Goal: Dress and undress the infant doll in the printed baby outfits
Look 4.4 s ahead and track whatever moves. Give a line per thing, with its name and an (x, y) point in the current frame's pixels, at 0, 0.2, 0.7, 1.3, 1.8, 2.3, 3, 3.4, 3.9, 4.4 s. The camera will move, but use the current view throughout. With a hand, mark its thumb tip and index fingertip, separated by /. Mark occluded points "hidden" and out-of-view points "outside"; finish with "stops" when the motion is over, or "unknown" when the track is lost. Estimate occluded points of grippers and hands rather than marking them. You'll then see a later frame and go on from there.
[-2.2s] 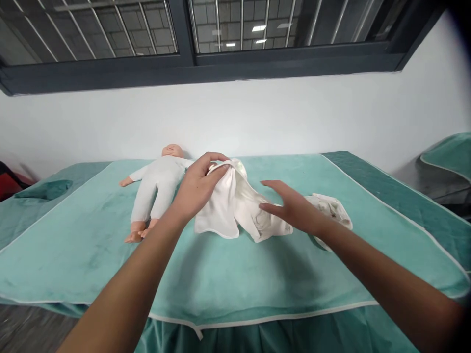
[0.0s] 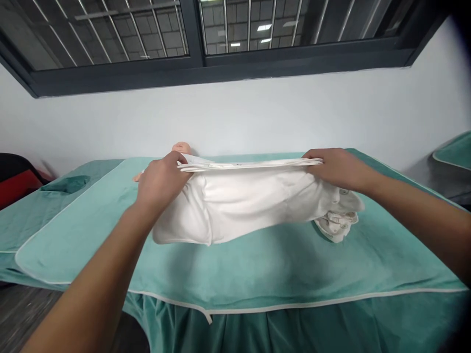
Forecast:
white printed baby shirt: hidden (253, 209) (242, 207) (239, 191) (241, 192) (238, 195) (235, 194) stops
left hand: (191, 170)/(186, 169) (198, 175)/(188, 174) (228, 203)/(232, 199) (228, 183)/(220, 178) (231, 186)/(224, 180) (237, 189)/(234, 183) (237, 185)/(233, 179) (236, 188)/(232, 181) (236, 190)/(232, 184) (236, 192)/(232, 184)
right hand: (311, 168)/(303, 169) (302, 177)/(297, 179) (254, 198)/(249, 196) (250, 183)/(252, 176) (260, 186)/(252, 179) (250, 187)/(247, 183) (241, 184)/(244, 177) (240, 186)/(244, 178) (239, 188)/(244, 180) (240, 191)/(244, 182)

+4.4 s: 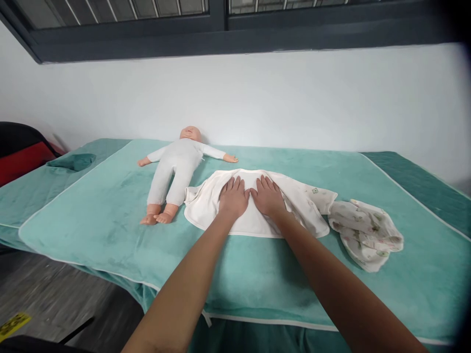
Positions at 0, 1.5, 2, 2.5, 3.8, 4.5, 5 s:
white printed baby shirt: (251, 208) (251, 208) (251, 208) (271, 203) (272, 201) (273, 203) (256, 201)
printed baby pants: (366, 233) (366, 233) (398, 231) stops
left hand: (248, 190)/(244, 180) (253, 200)/(253, 189) (259, 208)/(262, 199) (259, 206)/(262, 197) (256, 204)/(261, 197) (257, 206)/(261, 197) (257, 210)/(261, 201)
right hand: (253, 189)/(258, 179) (259, 209)/(261, 194) (343, 207)/(343, 196) (331, 195)/(332, 192) (326, 189)/(323, 183) (319, 218)/(321, 205) (292, 211)/(291, 194)

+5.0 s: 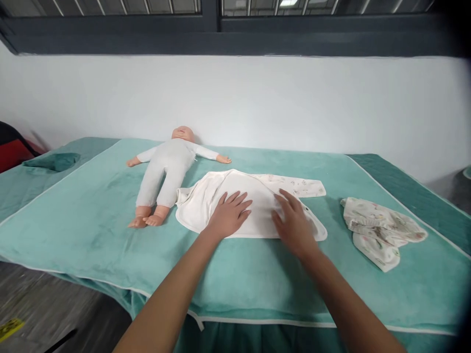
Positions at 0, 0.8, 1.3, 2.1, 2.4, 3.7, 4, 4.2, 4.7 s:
infant doll: (171, 163) (171, 163) (171, 163) (171, 163) (171, 163) (170, 166) (173, 161) (192, 162) (253, 196)
left hand: (249, 212)/(253, 203) (231, 201)/(231, 195) (231, 202)/(232, 196) (229, 206)/(235, 203) (224, 223)/(230, 213) (152, 167)/(159, 166) (150, 162)/(156, 157) (171, 164)/(175, 155) unknown
right hand: (282, 212)/(281, 196) (253, 209)/(261, 194) (243, 188)/(250, 179) (232, 192)/(235, 183) (244, 208)/(247, 194) (174, 141)/(183, 142) (177, 129)/(185, 134) (201, 121)/(210, 126) (256, 160)/(261, 158)

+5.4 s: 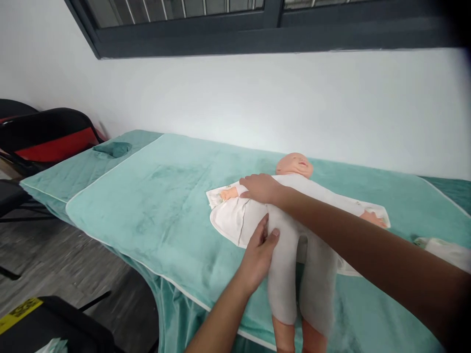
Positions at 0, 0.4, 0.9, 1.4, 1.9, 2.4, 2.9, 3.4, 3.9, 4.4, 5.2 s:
white printed baby shirt: (239, 218) (257, 222) (260, 219) (255, 194) (260, 211) (261, 209) (249, 194) (271, 205) (276, 215) (275, 217) (269, 214)
infant doll: (300, 216) (317, 220) (315, 217) (319, 218) (314, 212) (312, 210) (303, 207) (300, 202) (302, 219) stops
left hand: (277, 228)/(270, 213) (236, 195)/(235, 190) (253, 180)/(255, 182) (285, 187)/(285, 190) (274, 193)/(273, 198) (279, 190)/(277, 194) (295, 183)/(296, 181) (333, 229)/(336, 222) (288, 262)/(284, 257) (223, 208)/(224, 192) (211, 196)/(213, 181)
right hand: (242, 194)/(245, 189) (259, 193)/(262, 188) (252, 185)/(256, 182) (266, 190)/(266, 191) (349, 209)/(344, 207) (332, 196)/(336, 188) (319, 204)/(321, 189) (320, 205)/(323, 190) (320, 204)/(322, 190) (320, 205)/(323, 191) (278, 183)/(282, 177)

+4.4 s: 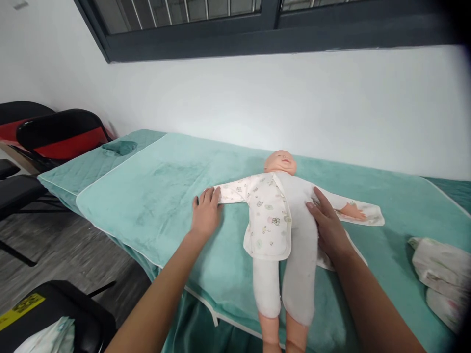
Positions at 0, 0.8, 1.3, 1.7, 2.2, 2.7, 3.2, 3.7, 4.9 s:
white printed baby shirt: (266, 214) (260, 210) (267, 207) (265, 207) (264, 207) (267, 207) (267, 207) (267, 206) (312, 226)
left hand: (217, 204)/(220, 188) (207, 192)/(210, 179) (221, 195)/(219, 178) (214, 192)/(213, 177) (220, 194)/(216, 177) (234, 214)/(236, 203) (248, 241)/(247, 237) (244, 233)/(243, 231) (338, 204)/(340, 191)
right hand: (307, 202)/(314, 189) (268, 180)/(273, 175) (288, 174)/(287, 174) (297, 183)/(297, 180) (300, 188)/(300, 184) (302, 188)/(302, 184) (306, 249)/(300, 241) (300, 259)/(290, 253) (361, 201)/(360, 199)

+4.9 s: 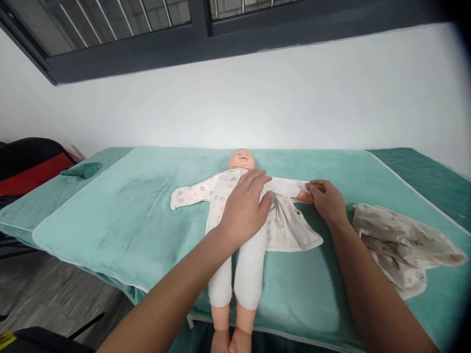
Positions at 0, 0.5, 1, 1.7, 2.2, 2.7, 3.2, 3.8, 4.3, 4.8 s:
white printed baby shirt: (276, 216) (279, 220) (281, 217) (283, 212) (263, 194) (242, 204) (234, 207) (244, 205) (236, 206) (236, 205)
infant doll: (241, 210) (239, 202) (233, 200) (234, 200) (238, 207) stops
left hand: (270, 193)/(273, 181) (284, 182)/(293, 178) (277, 181)/(283, 178) (282, 184)/(285, 177) (240, 165)/(249, 166) (235, 173)/(240, 170) (196, 195)/(200, 184) (175, 198)/(171, 186) (162, 205)/(168, 194) (160, 205)/(165, 196)
right hand: (309, 185)/(309, 183) (321, 178)/(314, 179) unknown

